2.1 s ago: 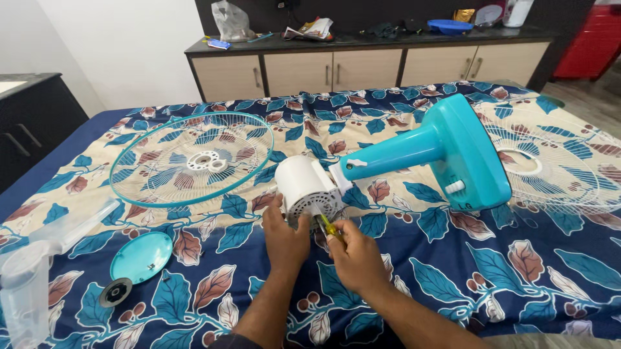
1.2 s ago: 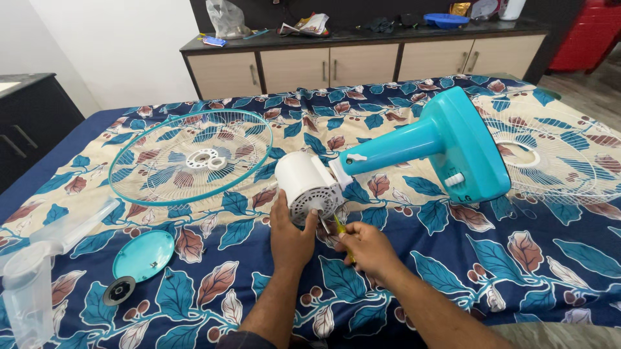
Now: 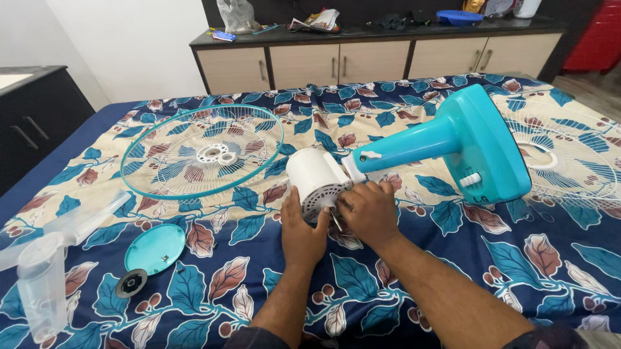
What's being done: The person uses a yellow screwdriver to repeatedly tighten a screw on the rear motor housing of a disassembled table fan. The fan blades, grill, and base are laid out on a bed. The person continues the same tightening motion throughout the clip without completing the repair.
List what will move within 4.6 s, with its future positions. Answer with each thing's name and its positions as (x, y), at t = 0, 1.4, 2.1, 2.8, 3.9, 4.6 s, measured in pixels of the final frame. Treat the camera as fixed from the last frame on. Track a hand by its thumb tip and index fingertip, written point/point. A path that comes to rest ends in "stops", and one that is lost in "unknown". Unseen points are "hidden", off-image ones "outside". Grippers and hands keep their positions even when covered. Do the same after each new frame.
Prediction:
yellow screwdriver: hidden (395, 252) (380, 242) (365, 232) (357, 231) (355, 229)
left hand: (326, 211)/(292, 187) (325, 210)/(291, 187) (324, 209)/(291, 188) (347, 234)/(304, 184) (358, 243)/(311, 186) (368, 261)/(326, 190)
right hand: (337, 203)/(342, 199) (337, 214)/(339, 200) (348, 235)/(350, 222) (358, 225)/(356, 221) (348, 222)/(349, 219) (346, 219)/(349, 216)

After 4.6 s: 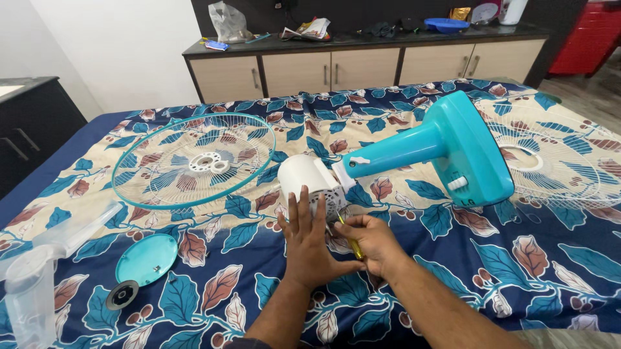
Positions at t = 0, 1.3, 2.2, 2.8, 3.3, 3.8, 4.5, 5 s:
right hand: (340, 225)/(343, 223) (339, 226)/(340, 223) (355, 232)/(342, 235) (342, 231)/(340, 229) (337, 238)/(345, 227) (352, 225)/(343, 230) (349, 227)/(341, 229) (341, 232)/(343, 223)

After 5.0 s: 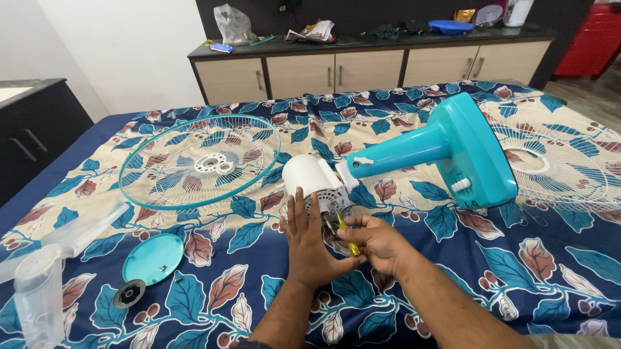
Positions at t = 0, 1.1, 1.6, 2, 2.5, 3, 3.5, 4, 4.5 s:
left hand: (364, 260)/(313, 195) (361, 258)/(313, 195) (361, 256)/(312, 194) (364, 261)/(312, 195) (363, 261)/(310, 194) (304, 217)/(292, 204) (305, 220)/(292, 205) stops
right hand: (344, 231)/(346, 223) (356, 228)/(344, 229) (351, 227)/(343, 229) (347, 232)/(342, 229) (347, 240)/(348, 229) (346, 218)/(352, 210) (332, 208)/(336, 204) (332, 209)/(339, 205) (336, 212)/(337, 203)

